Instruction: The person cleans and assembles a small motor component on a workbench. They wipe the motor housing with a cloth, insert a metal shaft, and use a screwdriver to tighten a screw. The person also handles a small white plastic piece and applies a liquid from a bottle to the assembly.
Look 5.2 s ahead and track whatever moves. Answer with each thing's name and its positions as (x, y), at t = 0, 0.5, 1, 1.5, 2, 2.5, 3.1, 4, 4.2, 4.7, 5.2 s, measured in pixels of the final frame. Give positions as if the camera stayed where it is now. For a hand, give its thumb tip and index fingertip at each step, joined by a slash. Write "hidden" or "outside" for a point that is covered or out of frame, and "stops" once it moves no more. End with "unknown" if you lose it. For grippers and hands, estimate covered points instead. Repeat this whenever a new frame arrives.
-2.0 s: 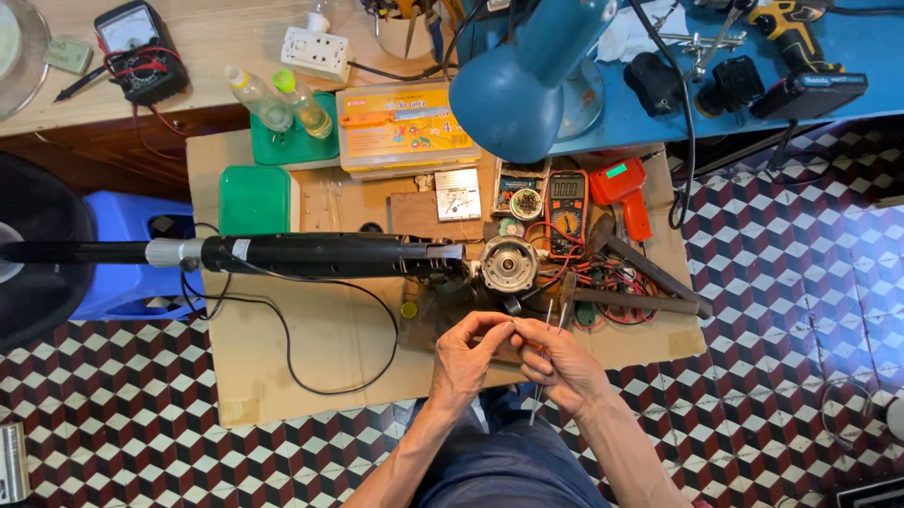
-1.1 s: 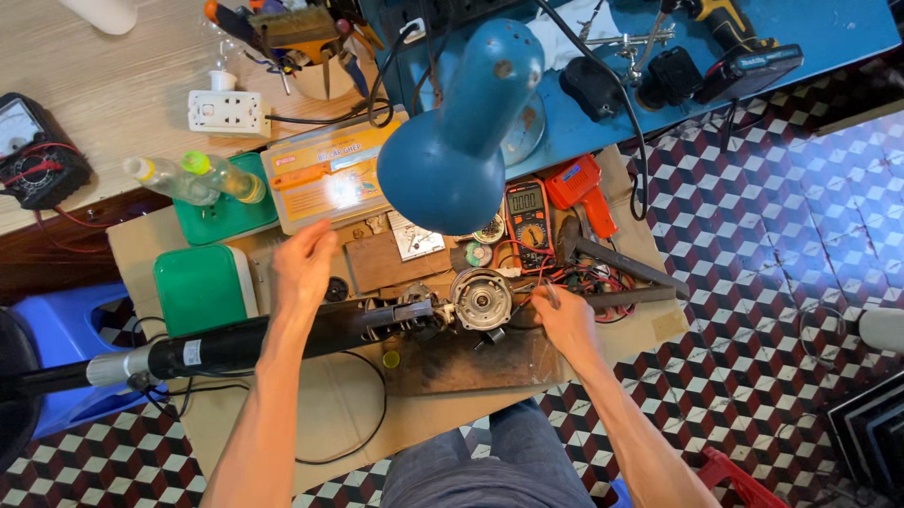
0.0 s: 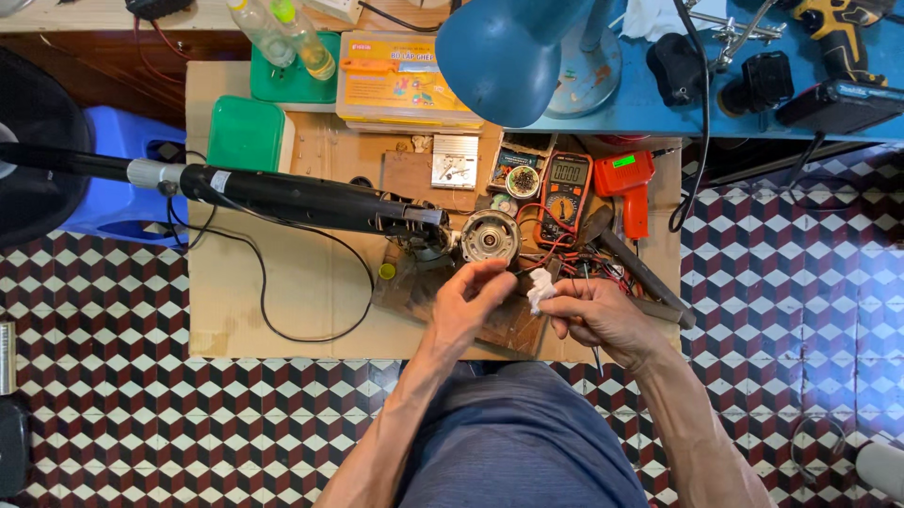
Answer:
crumpled white tissue: (541, 289) (510, 296) (501, 288) (507, 289) (501, 306) (489, 280) (498, 270) (485, 252) (485, 259) (489, 245) (490, 241)
metal tweezers: (590, 322) (573, 312) (548, 306) hidden hidden hidden (537, 324) (595, 299) (587, 284) (539, 267) (516, 253)
left hand: (511, 285)/(504, 261) (498, 300)/(503, 295) (488, 290)/(485, 275) (494, 299)/(495, 285) (489, 292)/(499, 283) (486, 274)/(501, 272) (495, 291)/(498, 274) (489, 258)/(481, 256) (486, 265)/(483, 259) (490, 249)/(491, 250) (484, 244)/(488, 245)
right hand: (548, 304)/(545, 308) (531, 288)/(525, 288) (511, 283)/(513, 283) (510, 280)/(514, 279) (518, 286)/(514, 281) (492, 305)/(492, 287) (507, 282)/(497, 286) (641, 228)/(610, 274) (579, 252)/(577, 264) (531, 268)/(530, 259) (515, 255)/(524, 256)

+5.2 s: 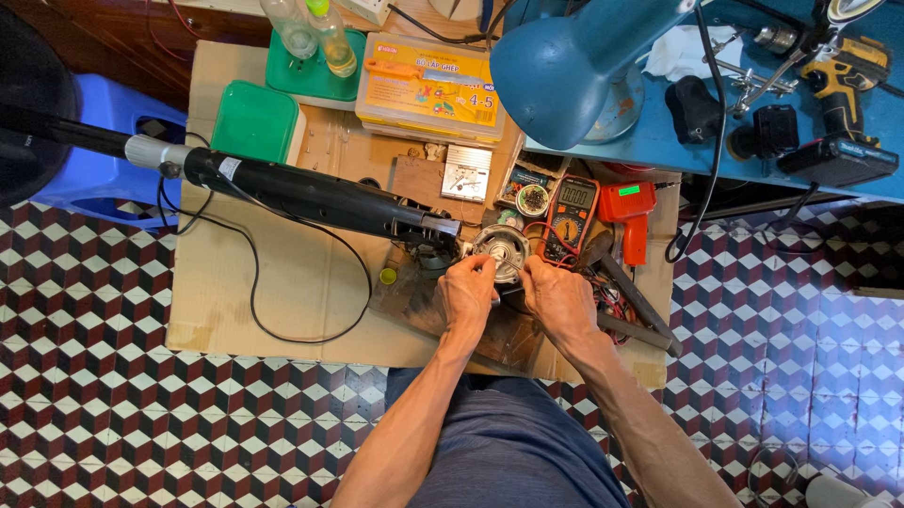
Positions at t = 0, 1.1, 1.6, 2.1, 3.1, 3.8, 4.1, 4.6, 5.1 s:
left hand: (490, 259)/(492, 260) (496, 285)/(483, 244) (484, 277)/(491, 220) (488, 287)/(495, 221) (488, 286)/(495, 220) (488, 286)/(496, 223) (485, 287)/(486, 235) (483, 289)/(477, 246) (480, 266)/(481, 243)
right hand: (521, 273)/(529, 275) (522, 267)/(522, 263) (522, 261)/(523, 263) (516, 251)/(520, 255) (521, 269)/(539, 273) (527, 266)/(534, 265) (517, 268)/(526, 277) (510, 283)/(525, 279) (500, 280)/(511, 283)

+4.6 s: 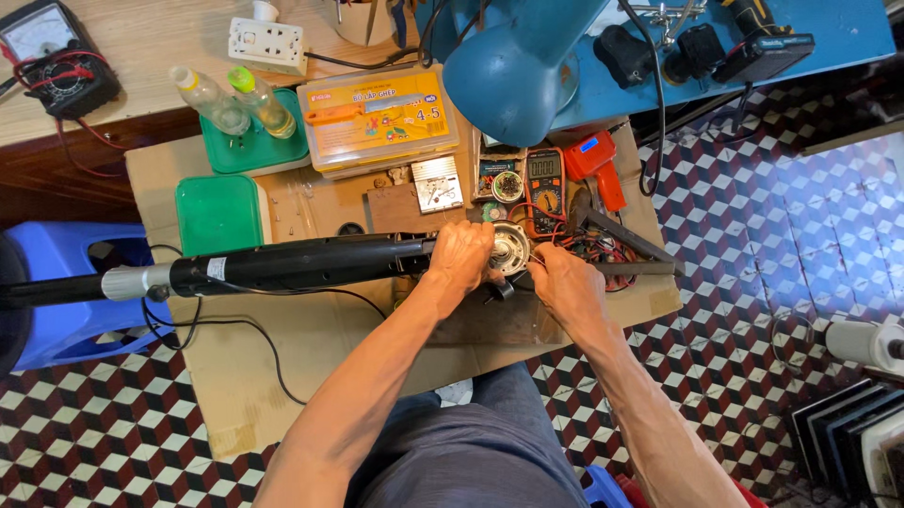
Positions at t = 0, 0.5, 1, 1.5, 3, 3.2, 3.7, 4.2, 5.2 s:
metal tweezers: hidden hidden hidden hidden (518, 251) (530, 242) (545, 240) (523, 236) (512, 236)
left hand: (499, 277)/(480, 241) (486, 257)/(479, 236) (488, 247)/(487, 221) (478, 249)/(488, 214) (489, 256)/(490, 227) (483, 250)/(492, 223) (493, 279)/(484, 229) (492, 263)/(483, 230) (484, 245)/(482, 233)
right hand: (529, 263)/(539, 254) (520, 265)/(530, 263) (522, 266)/(523, 263) (514, 259)/(523, 268) (502, 265)/(509, 250) (507, 243)/(511, 236) (524, 253)/(515, 238) (514, 252)/(502, 242) (506, 247)/(496, 242)

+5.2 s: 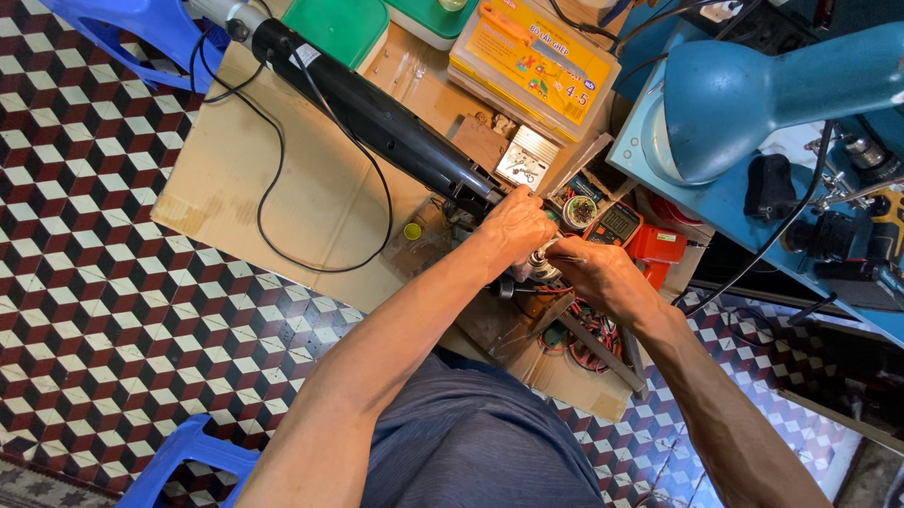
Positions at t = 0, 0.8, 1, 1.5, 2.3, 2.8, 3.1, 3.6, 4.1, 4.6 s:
crumpled white tissue: (541, 253) (541, 254) (540, 254) (538, 264) hidden hidden (537, 256) (534, 258) (568, 276) (601, 308)
metal tweezers: (565, 260) (594, 235) (602, 248) (584, 292) hidden hidden (590, 247) (586, 289) (619, 314) (623, 338)
left hand: (522, 255)/(530, 243) (520, 271)/(525, 238) (519, 274)/(525, 236) (517, 251)/(528, 239) (514, 248)/(530, 237) (516, 255)/(525, 239) (516, 280)/(519, 240) (512, 247)/(519, 239) (513, 270)/(549, 216) (592, 333)/(604, 292)
right hand: (552, 264)/(547, 254) (567, 242)/(567, 244) (574, 248)/(571, 249) (563, 272)/(563, 266) (541, 284)/(533, 263) (544, 256)/(541, 251) (566, 254)/(561, 251) (560, 268)/(560, 260) (611, 297)/(607, 288) (609, 310)/(598, 299)

